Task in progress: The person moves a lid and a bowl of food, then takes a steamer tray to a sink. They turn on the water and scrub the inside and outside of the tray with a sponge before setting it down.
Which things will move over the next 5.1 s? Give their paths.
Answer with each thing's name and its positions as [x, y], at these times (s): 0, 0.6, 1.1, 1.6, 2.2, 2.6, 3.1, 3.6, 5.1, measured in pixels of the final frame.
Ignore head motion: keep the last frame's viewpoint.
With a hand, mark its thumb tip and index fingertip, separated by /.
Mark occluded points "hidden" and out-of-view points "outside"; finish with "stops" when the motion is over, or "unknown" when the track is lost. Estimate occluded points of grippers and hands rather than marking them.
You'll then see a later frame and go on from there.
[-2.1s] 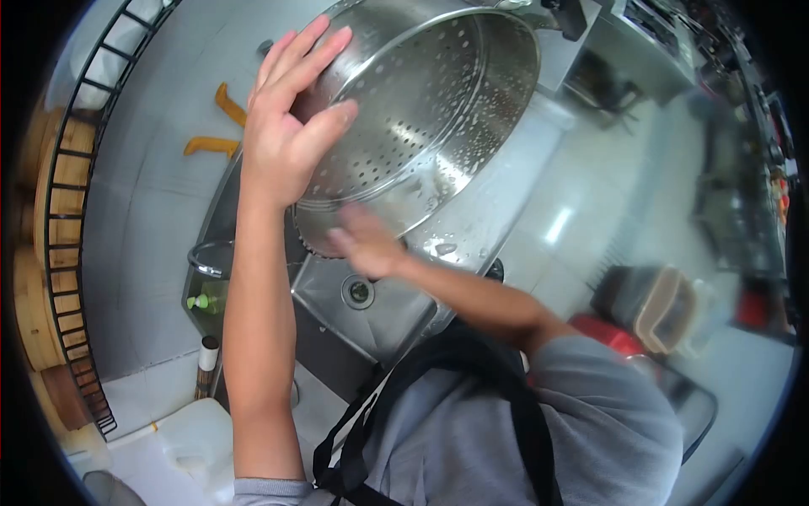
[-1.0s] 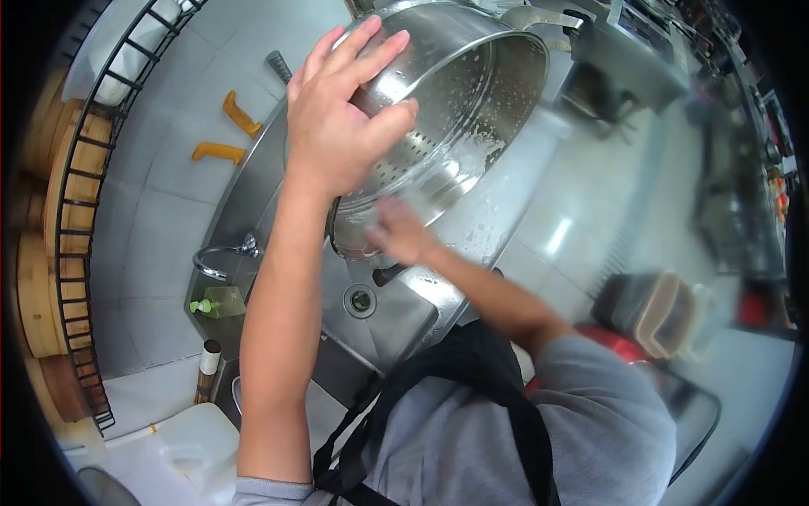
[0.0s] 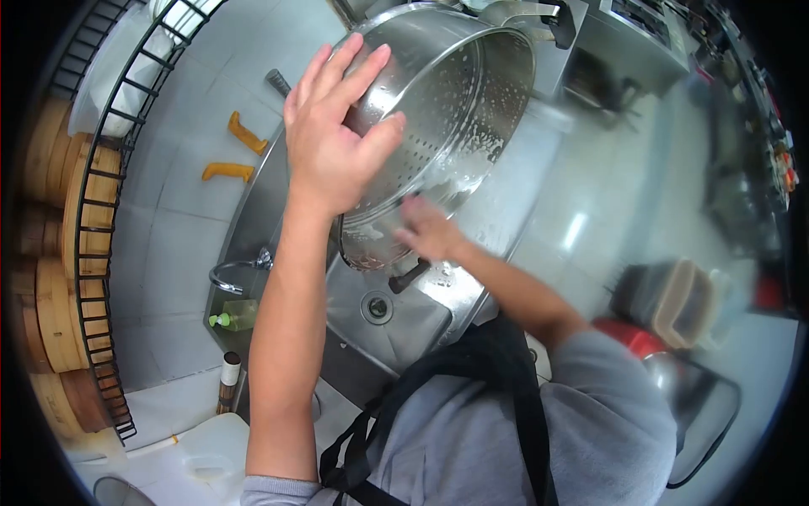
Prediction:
perforated steel steamer tray: [423, 126] [425, 133] [433, 121] [420, 110] [363, 188] [343, 214] [333, 205] [337, 191] [342, 153]
dark scouring sponge: [410, 202] [423, 200] [360, 233] [430, 171] [445, 162] [371, 256] [366, 257] [392, 232] [434, 169]
left hand: [389, 119]/[386, 51] [387, 120]/[376, 54] [386, 117]/[382, 52] [377, 260]/[372, 245] [320, 329]/[317, 325] [311, 337]/[307, 340] [334, 331]/[323, 332] [335, 324]/[324, 326] [362, 288]/[339, 288]
right hand: [399, 226]/[409, 198] [424, 225]/[418, 198] [370, 255]/[359, 230] [418, 196]/[421, 169] [447, 195]/[440, 164] [367, 285]/[367, 252] [366, 278]/[363, 250] [389, 256]/[387, 228] [425, 192]/[428, 168]

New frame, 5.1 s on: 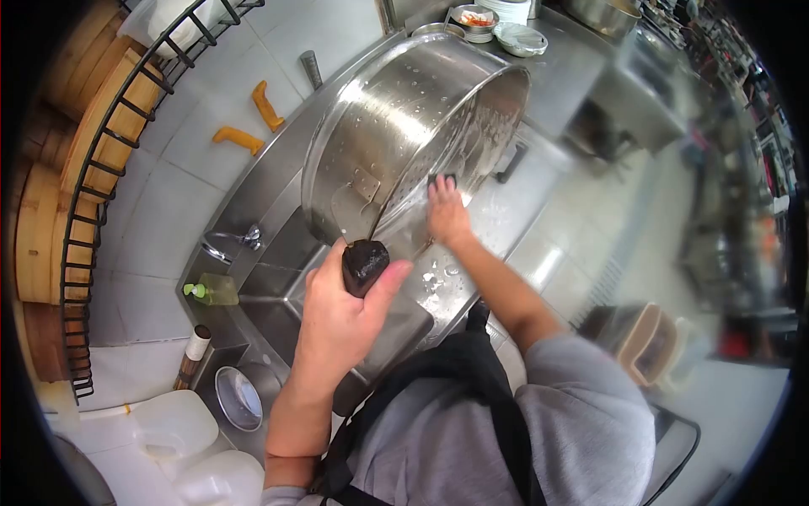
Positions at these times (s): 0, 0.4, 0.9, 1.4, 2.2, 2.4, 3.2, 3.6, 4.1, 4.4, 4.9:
perforated steel steamer tray: [412, 139] [419, 140] [442, 152] [485, 154] [473, 144] [463, 157] [375, 225] [374, 232] [361, 244] [356, 250] [362, 246]
dark scouring sponge: [441, 182] [446, 184] [477, 150] [423, 217] [398, 237] [481, 152] [408, 301] [404, 303] [399, 306] [396, 307] [382, 298]
left hand: [404, 265]/[374, 264] [411, 263]/[384, 263] [423, 265]/[395, 265] [423, 246]/[406, 256] [441, 253]/[416, 262] [431, 273]/[404, 282] [281, 257]/[300, 265] [287, 260]/[303, 264] [287, 261]/[302, 267] [285, 261]/[305, 268] [285, 260]/[299, 264]
right hand: [429, 202]/[435, 181] [426, 212]/[439, 187] [464, 175]/[471, 148] [414, 247]/[413, 222] [407, 260]/[395, 240] [483, 182]/[474, 160] [399, 299]/[401, 293] [326, 272]/[334, 270] [316, 255]/[324, 260] [383, 307]/[386, 300] [334, 266]/[334, 263]

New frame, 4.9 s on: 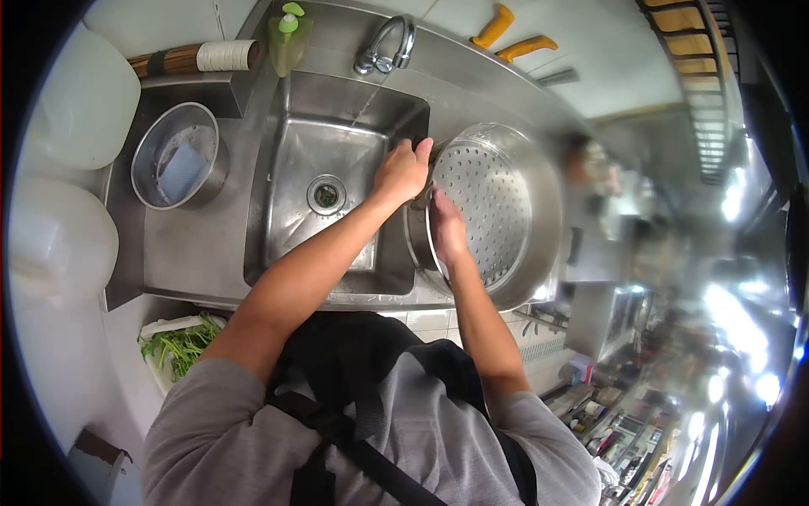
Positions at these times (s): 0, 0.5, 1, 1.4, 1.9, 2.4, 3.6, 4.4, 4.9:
perforated steel steamer tray: [485, 215] [485, 214] [484, 212] [494, 203] [479, 221] [475, 217] [490, 224] [477, 221] [500, 225]
dark scouring sponge: [434, 251] [431, 232] [429, 214] [446, 156] [490, 311] [476, 317] [429, 160] [419, 221] [460, 285]
left hand: [427, 136]/[408, 145] [423, 136]/[409, 147] [431, 135]/[410, 153] [440, 248]/[427, 248] [465, 114]/[452, 86] [444, 117]/[422, 106] [432, 129]/[404, 128] [426, 135]/[402, 144] [427, 227]/[412, 236]
right hand: [436, 189]/[423, 179] [427, 186]/[422, 196] [431, 210]/[423, 215] [442, 151]/[443, 162] [496, 323]/[490, 311] [482, 324]/[477, 314] [432, 154]/[424, 161] [413, 219]/[415, 220] [458, 289]/[460, 277]

